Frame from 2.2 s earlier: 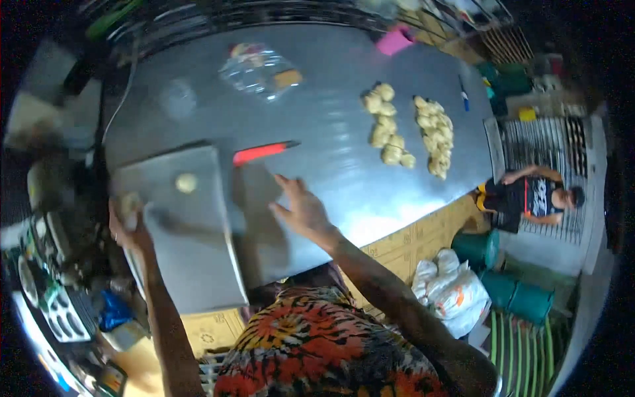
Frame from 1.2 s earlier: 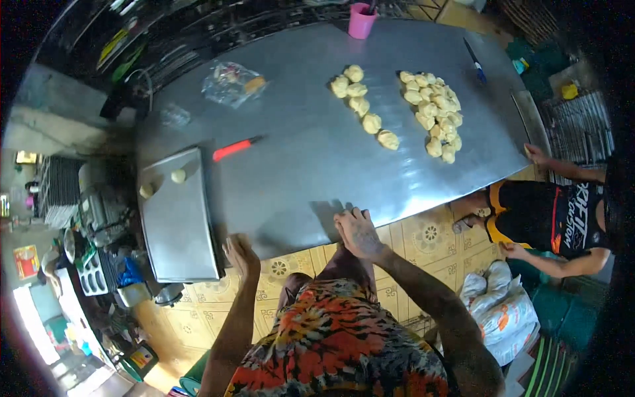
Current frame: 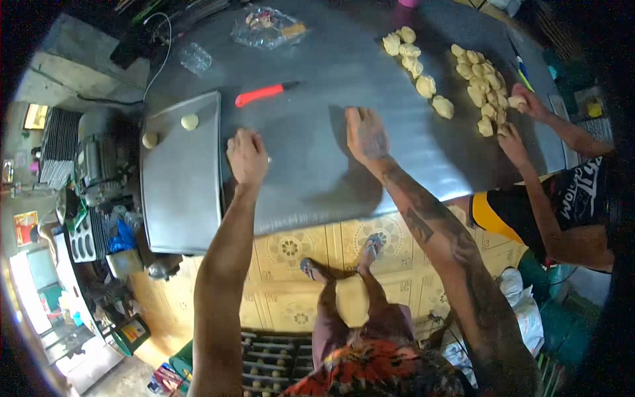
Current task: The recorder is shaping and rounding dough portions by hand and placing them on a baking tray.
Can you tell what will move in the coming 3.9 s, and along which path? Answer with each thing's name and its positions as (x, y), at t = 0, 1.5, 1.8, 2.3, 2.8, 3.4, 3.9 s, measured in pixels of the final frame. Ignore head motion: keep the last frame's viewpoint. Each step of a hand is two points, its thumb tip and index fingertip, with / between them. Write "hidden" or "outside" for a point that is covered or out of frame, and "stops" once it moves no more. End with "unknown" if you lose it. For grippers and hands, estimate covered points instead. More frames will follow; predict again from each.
dough ball: (247, 149) (248, 146) (242, 161) (240, 148) (254, 122) (277, 120) (213, 161)
dough ball: (363, 127) (358, 125) (366, 132) (354, 114) (344, 98) (325, 103) (252, 148)
left hand: (261, 146)/(259, 143) (257, 140)/(253, 139) (247, 156)/(243, 157) (248, 141)/(244, 142) (267, 119)/(264, 119) (291, 120)/(282, 109) (232, 167)/(228, 155)
right hand: (352, 135)/(348, 124) (349, 128)/(345, 120) (355, 134)/(349, 125) (349, 117)/(344, 106) (340, 103)/(336, 94) (317, 118)/(313, 100) (264, 160)/(258, 146)

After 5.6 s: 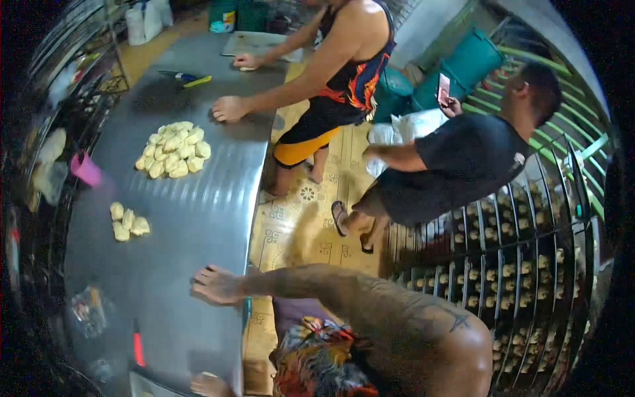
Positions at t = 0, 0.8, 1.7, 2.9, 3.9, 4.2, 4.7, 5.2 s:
dough ball: (206, 385) (221, 385) (208, 375) hidden (189, 381) (181, 360) (190, 360) (171, 352)
dough ball: (210, 284) (218, 301) (210, 301) (200, 293) (188, 292) (189, 289) (181, 295) (164, 310)
left hand: (199, 371)/(193, 372) (206, 376)/(196, 378) (198, 368)/(186, 368) (193, 369)/(179, 379) (183, 371)/(182, 372) (177, 349)/(173, 352) (178, 347)/(173, 351) (172, 348)/(158, 352)
right hand: (207, 290)/(200, 286) (208, 309)/(197, 306) (206, 308)/(197, 305) (193, 299)/(187, 296) (185, 296)/(177, 298) (188, 294)/(180, 295) (178, 301)/(172, 302) (163, 303)/(150, 298)

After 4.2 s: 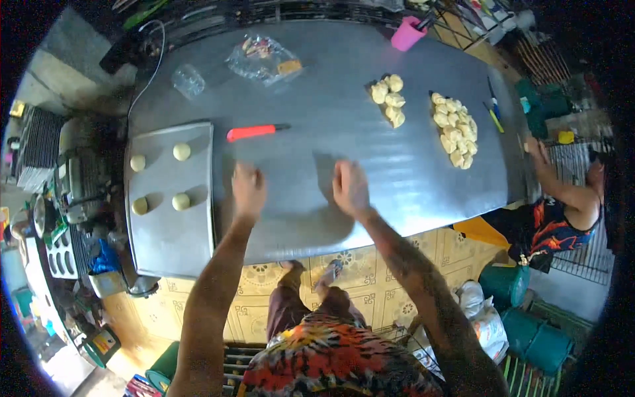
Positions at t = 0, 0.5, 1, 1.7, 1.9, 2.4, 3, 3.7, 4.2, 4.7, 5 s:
dough ball: (248, 184) (251, 194) (260, 173) (145, 241) (141, 251) stops
dough ball: (348, 182) (339, 175) (319, 159) (197, 236) (177, 245) stops
dough ball: (395, 116) (395, 116) (395, 116) (395, 116) (395, 116) (386, 108) (243, 245) (224, 195) (225, 187) (227, 180) (236, 242)
dough ball: (395, 100) (395, 100) (395, 100) (395, 100) (395, 100) (387, 96) (379, 232) (353, 172) (349, 165) (343, 154) (361, 216)
left hand: (260, 176)/(254, 172) (260, 176)/(254, 171) (266, 173)/(253, 157) (154, 240)/(142, 232) (147, 250)/(133, 241) (235, 209)/(235, 198) (247, 233)/(242, 229) (232, 184)/(231, 175) (234, 169)/(228, 164) (234, 167)/(231, 159) (248, 221)/(242, 213)
right hand: (338, 180)/(336, 172) (326, 170)/(325, 165) (325, 156)/(328, 140) (186, 245)/(192, 234) (197, 255)/(197, 218) (378, 105)/(390, 89) (352, 224)/(357, 212) (341, 159)/(342, 151) (338, 156)/(337, 148) (334, 147)/(332, 136) (351, 199)/(347, 191)

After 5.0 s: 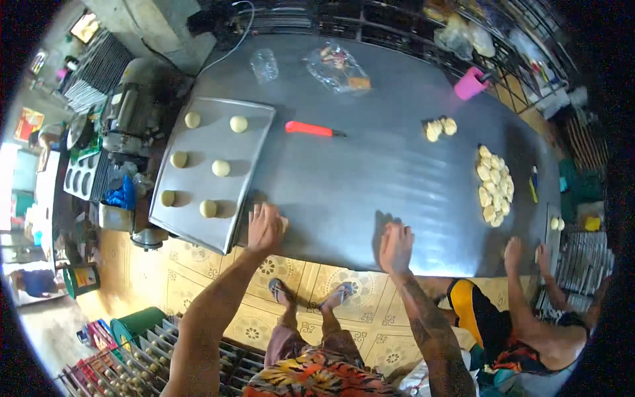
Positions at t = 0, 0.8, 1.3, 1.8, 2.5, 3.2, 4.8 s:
dough ball: (270, 224) (294, 171) (286, 165) (285, 164) (271, 213) (297, 151) (188, 180)
dough ball: (395, 243) (402, 194) (405, 192) (403, 188) (402, 225) (396, 156) (205, 137)
left hand: (287, 213)/(284, 204) (301, 163)/(298, 160) (292, 158)/(287, 151) (289, 155)/(286, 153) (275, 198)/(272, 197) (304, 163)/(301, 158) (192, 195)/(185, 176)
right hand: (389, 227)/(388, 217) (386, 187)/(389, 177) (386, 180)/(389, 173) (384, 179)/(389, 168) (387, 214)/(389, 207) (387, 155)/(388, 148) (314, 114)/(333, 98)

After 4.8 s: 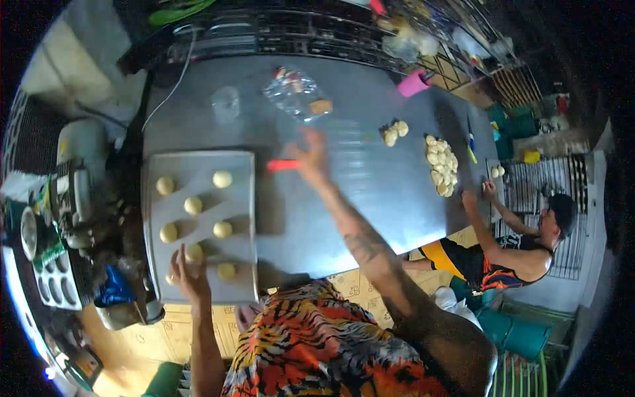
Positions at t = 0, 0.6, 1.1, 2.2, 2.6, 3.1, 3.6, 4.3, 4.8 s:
small clump of dough pieces: (395, 132) (400, 146) hidden hidden hidden hidden hidden hidden hidden
red utility knife: (287, 165) (287, 165) (287, 165) (264, 276) (239, 286) (237, 289) (240, 296) (201, 291) (190, 292)
left hand: (197, 262)/(185, 247) (226, 292)/(224, 285) (220, 298)/(219, 292) (229, 275)/(225, 261) (228, 273)/(227, 262) (225, 271)/(225, 264) (223, 276)/(225, 267) (186, 278)/(183, 269) (177, 276)/(175, 267)
right hand: (290, 150)/(304, 131) (396, 148)/(406, 138) (393, 179)/(398, 168) (264, 274)/(263, 264) (244, 281)/(243, 263) (241, 287)/(234, 268) (242, 290)/(239, 272) (205, 288)/(200, 269) (197, 289)/(186, 271)

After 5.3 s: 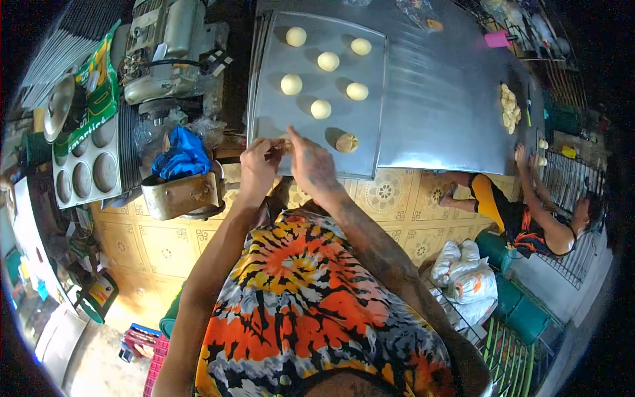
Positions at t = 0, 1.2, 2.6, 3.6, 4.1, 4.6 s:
dough ball: (320, 109) (316, 114) hidden hidden hidden (320, 131)
red utility knife: (301, 152) (331, 146) (301, 97) (363, 96) (359, 104) (359, 120)
left hand: (279, 153)/(278, 139) (305, 123)/(308, 112) (282, 103)/(281, 90) (339, 100)/(343, 88) (340, 101)/(347, 93) (338, 101)/(342, 91)
right hand: (299, 163)/(293, 137) (329, 149)/(325, 128) (296, 101)/(291, 81) (359, 99)/(356, 78) (360, 110)/(357, 90) (355, 114)/(359, 93)

